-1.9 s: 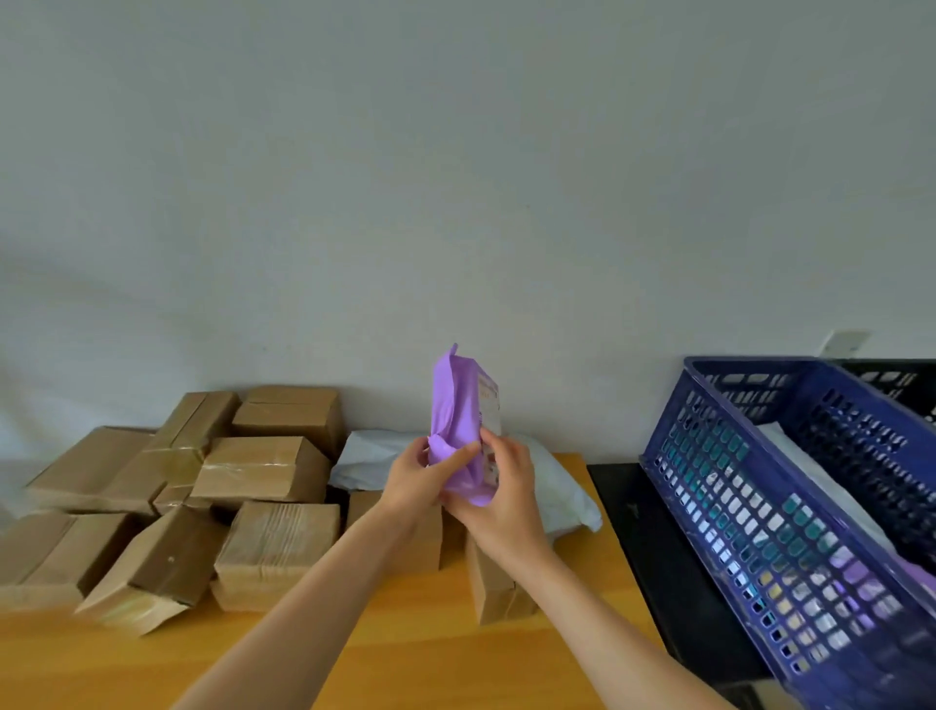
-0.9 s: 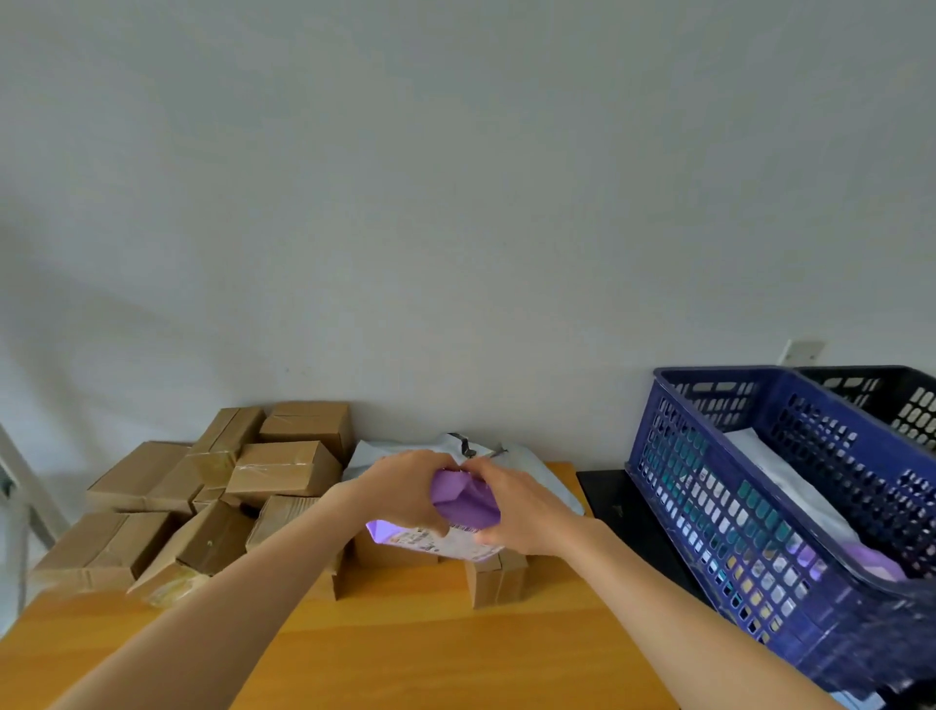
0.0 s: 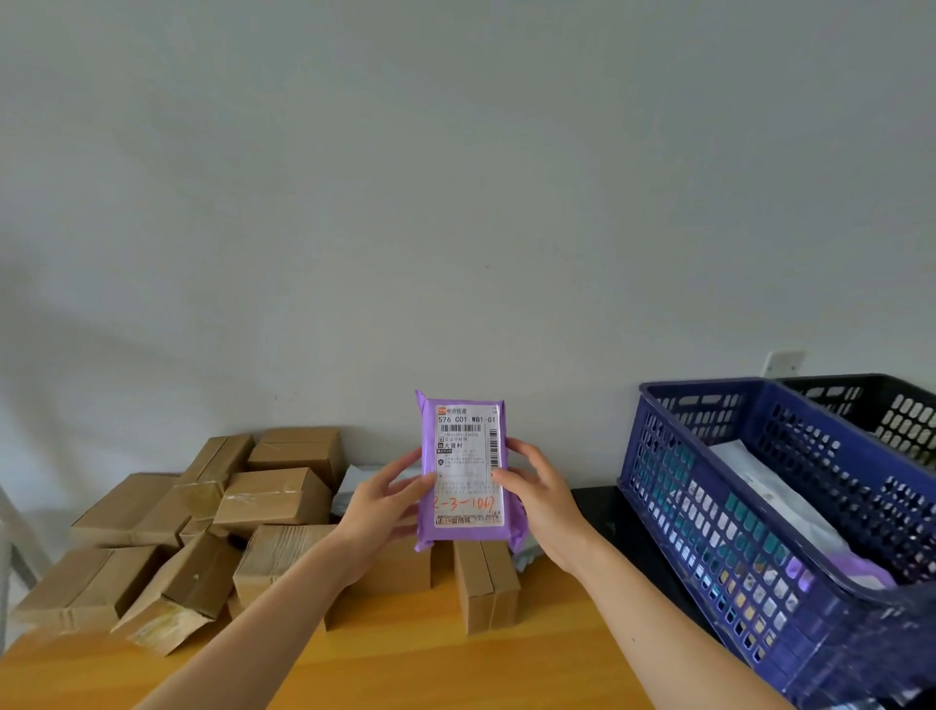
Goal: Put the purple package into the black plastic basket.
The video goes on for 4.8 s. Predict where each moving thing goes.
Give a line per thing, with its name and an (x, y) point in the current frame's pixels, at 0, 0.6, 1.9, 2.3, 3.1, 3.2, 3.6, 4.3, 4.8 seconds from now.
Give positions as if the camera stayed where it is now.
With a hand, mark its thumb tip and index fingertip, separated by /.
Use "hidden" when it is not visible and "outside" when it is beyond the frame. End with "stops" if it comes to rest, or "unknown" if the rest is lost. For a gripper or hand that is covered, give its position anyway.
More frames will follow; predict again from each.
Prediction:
purple package: (467, 471) (587, 486) outside outside outside outside outside outside outside
left hand: (434, 478)/(427, 450) (546, 484)/(542, 460) outside outside outside outside outside outside/(900, 501) outside/(913, 521)
right hand: (491, 470)/(496, 442) (610, 495)/(615, 469) outside outside outside outside outside outside/(914, 508) outside/(910, 521)

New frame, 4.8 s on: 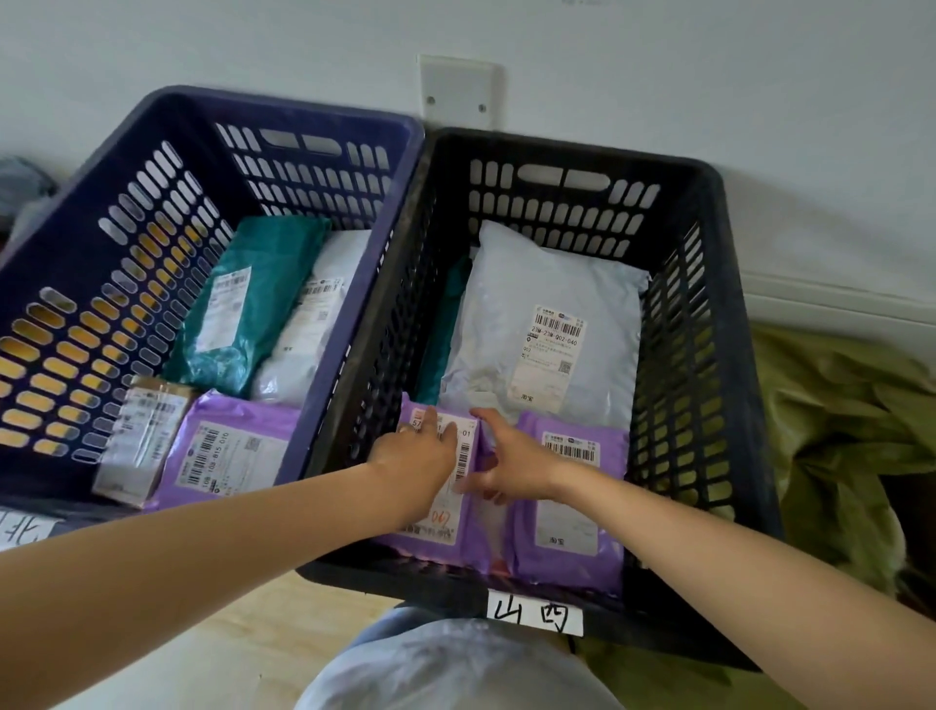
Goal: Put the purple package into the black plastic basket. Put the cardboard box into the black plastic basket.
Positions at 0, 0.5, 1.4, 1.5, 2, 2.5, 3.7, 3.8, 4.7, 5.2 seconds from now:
left hand: (413, 487)/(446, 410) (433, 487)/(457, 412) (448, 442)/(454, 376) (451, 417)/(449, 348) (128, 356)/(95, 268) outside outside outside outside outside
right hand: (453, 486)/(468, 408) (442, 508)/(457, 419) (477, 419)/(493, 349) (473, 395)/(488, 332) (273, 305)/(273, 262) outside outside outside outside outside

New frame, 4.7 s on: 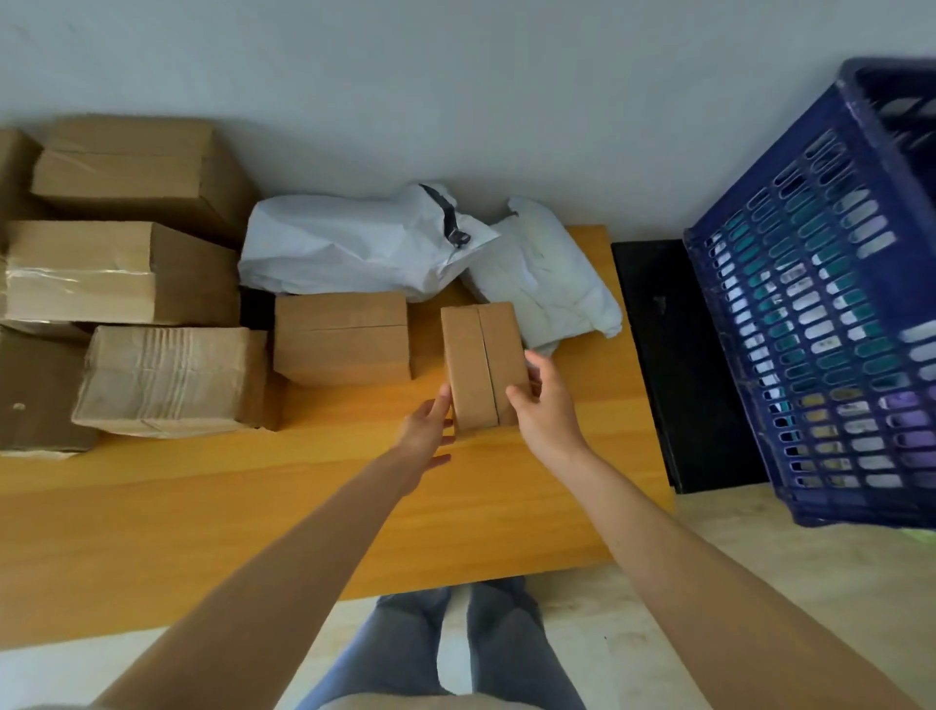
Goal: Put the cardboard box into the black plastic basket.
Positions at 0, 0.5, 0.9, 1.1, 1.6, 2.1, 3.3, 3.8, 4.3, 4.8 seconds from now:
small cardboard box with white label: (484, 366) (492, 389) (524, 423) (550, 450) (504, 461) (418, 500) (371, 483) (323, 472) (369, 515) (740, 651)
left hand: (448, 384)/(446, 398) (470, 401)/(451, 423) (509, 449)/(457, 416) (492, 467)/(494, 437) (485, 530)/(448, 467) (394, 506)/(295, 403) (312, 511)/(331, 424) (226, 500)/(222, 386) (293, 523)/(298, 419) (691, 669)/(706, 549)
right hand: (511, 385)/(524, 350) (527, 415)/(535, 380) (548, 438)/(552, 414) (597, 441)/(560, 434) (568, 460)/(567, 404) (502, 485)/(473, 479) (407, 434)/(451, 332) (377, 500)/(384, 390) (413, 552)/(435, 456) (758, 703)/(835, 604)

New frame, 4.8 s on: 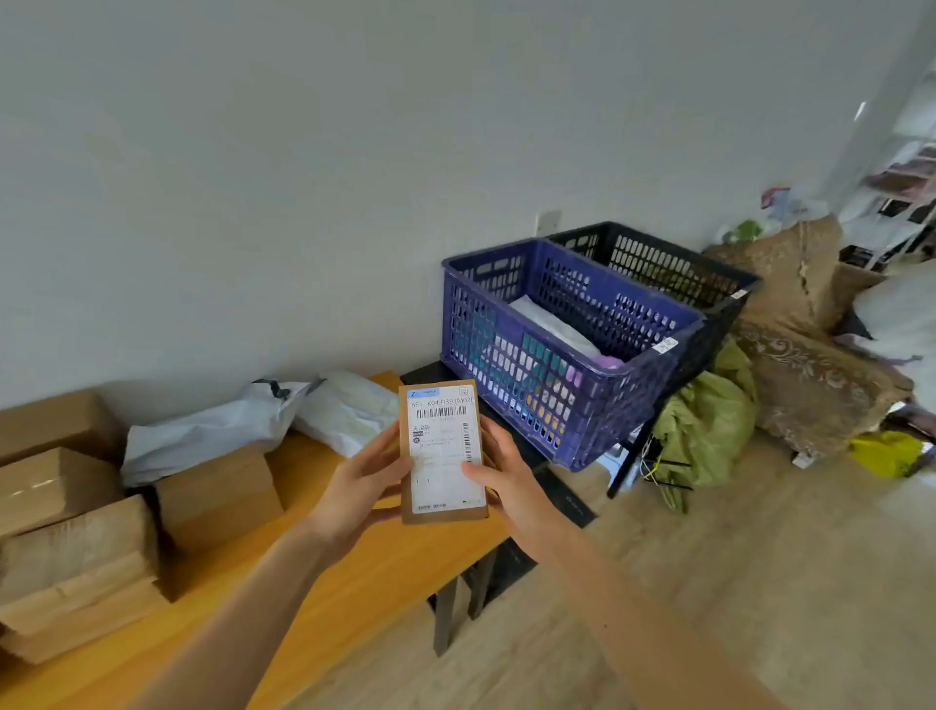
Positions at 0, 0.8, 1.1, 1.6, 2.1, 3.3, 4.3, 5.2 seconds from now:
small cardboard box with white label: (443, 451) (785, 446) (804, 403) (787, 295) (783, 258) (699, 253) (692, 275) (686, 270)
left hand: (414, 455)/(407, 416) (745, 445)/(729, 407) (768, 404)/(762, 371) (764, 299)/(764, 269) (765, 262)/(756, 238) (685, 263)/(660, 244) (660, 285)/(653, 286) (664, 280)/(644, 279)
right hand: (459, 467)/(471, 418) (788, 472)/(780, 418) (806, 429)/(804, 386) (783, 308)/(793, 282) (783, 272)/(791, 248) (696, 267)/(684, 256) (684, 286)/(668, 281) (674, 277)/(660, 275)

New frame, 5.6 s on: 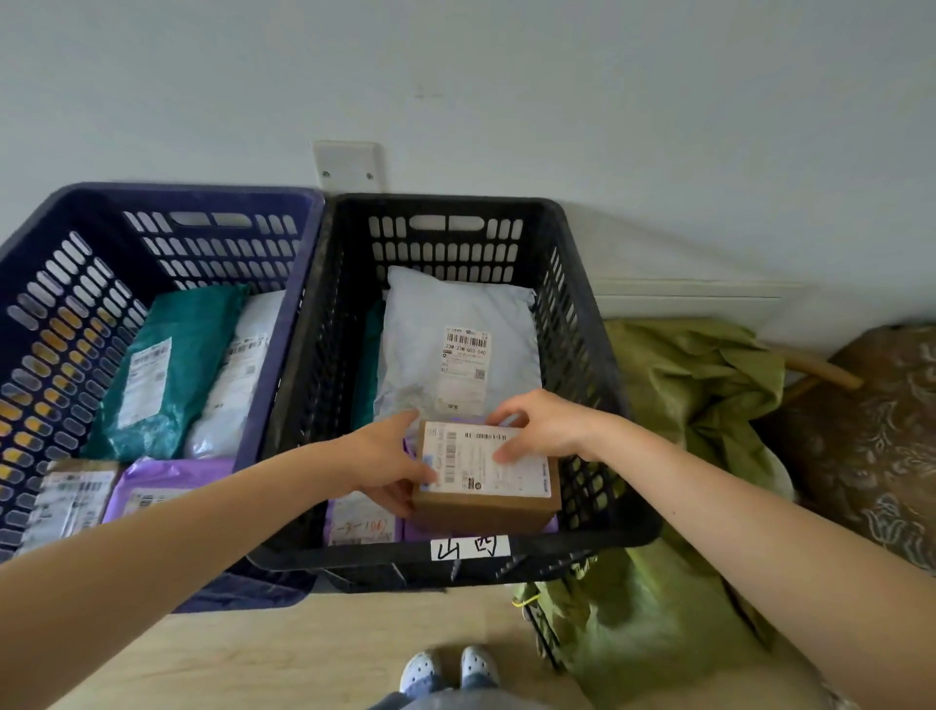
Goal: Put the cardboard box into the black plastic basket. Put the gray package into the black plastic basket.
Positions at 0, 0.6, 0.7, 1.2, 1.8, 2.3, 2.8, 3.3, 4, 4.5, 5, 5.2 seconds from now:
small cardboard box with white label: (484, 474) (518, 502) (522, 503) (523, 501) (540, 499) hidden hidden hidden hidden hidden hidden hidden
left hand: (435, 476)/(419, 409) (453, 503)/(464, 473) (455, 504)/(465, 476) (455, 506)/(466, 486) (394, 404)/(378, 358) outside outside outside outside outside outside outside
right hand: (494, 458)/(486, 423) (530, 501)/(500, 453) (536, 505)/(504, 456) (534, 508)/(497, 457) (415, 383)/(396, 344) (91, 361)/(63, 321) outside outside outside outside/(22, 322) outside/(27, 337) outside/(13, 342)

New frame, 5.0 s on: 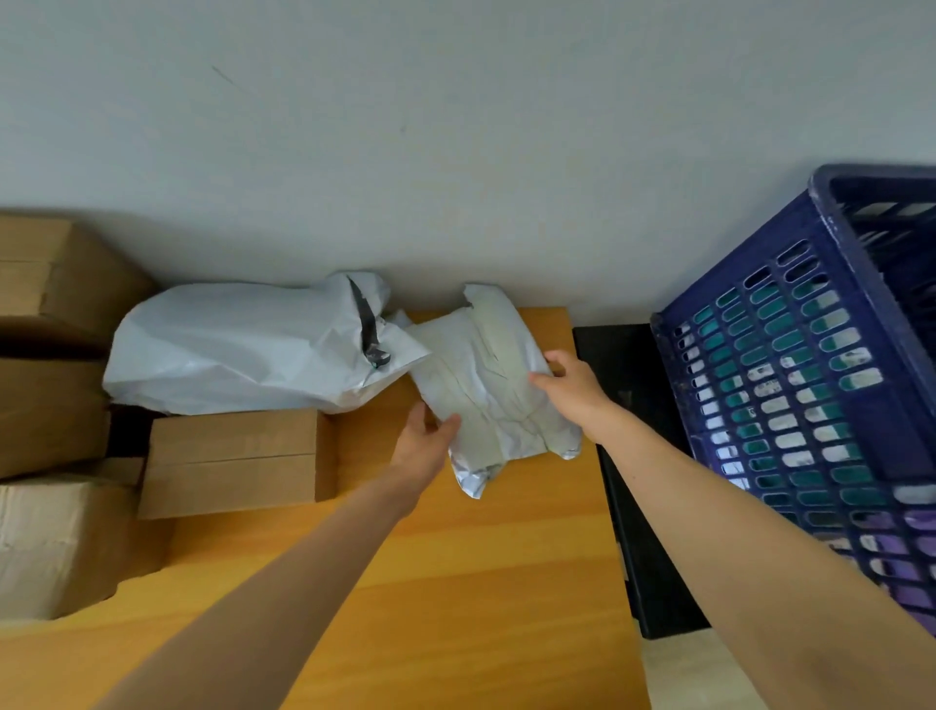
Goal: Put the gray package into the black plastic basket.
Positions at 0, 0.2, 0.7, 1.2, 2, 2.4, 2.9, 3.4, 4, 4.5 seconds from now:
small gray package: (491, 386) (503, 391) (571, 445) (670, 654) outside outside outside outside outside outside
left hand: (456, 412)/(442, 399) (467, 415)/(453, 404) (501, 435)/(489, 449) outside/(480, 707) unknown
right hand: (531, 369)/(539, 354) (549, 380)/(554, 366) (697, 426)/(667, 427) outside/(766, 621) unknown

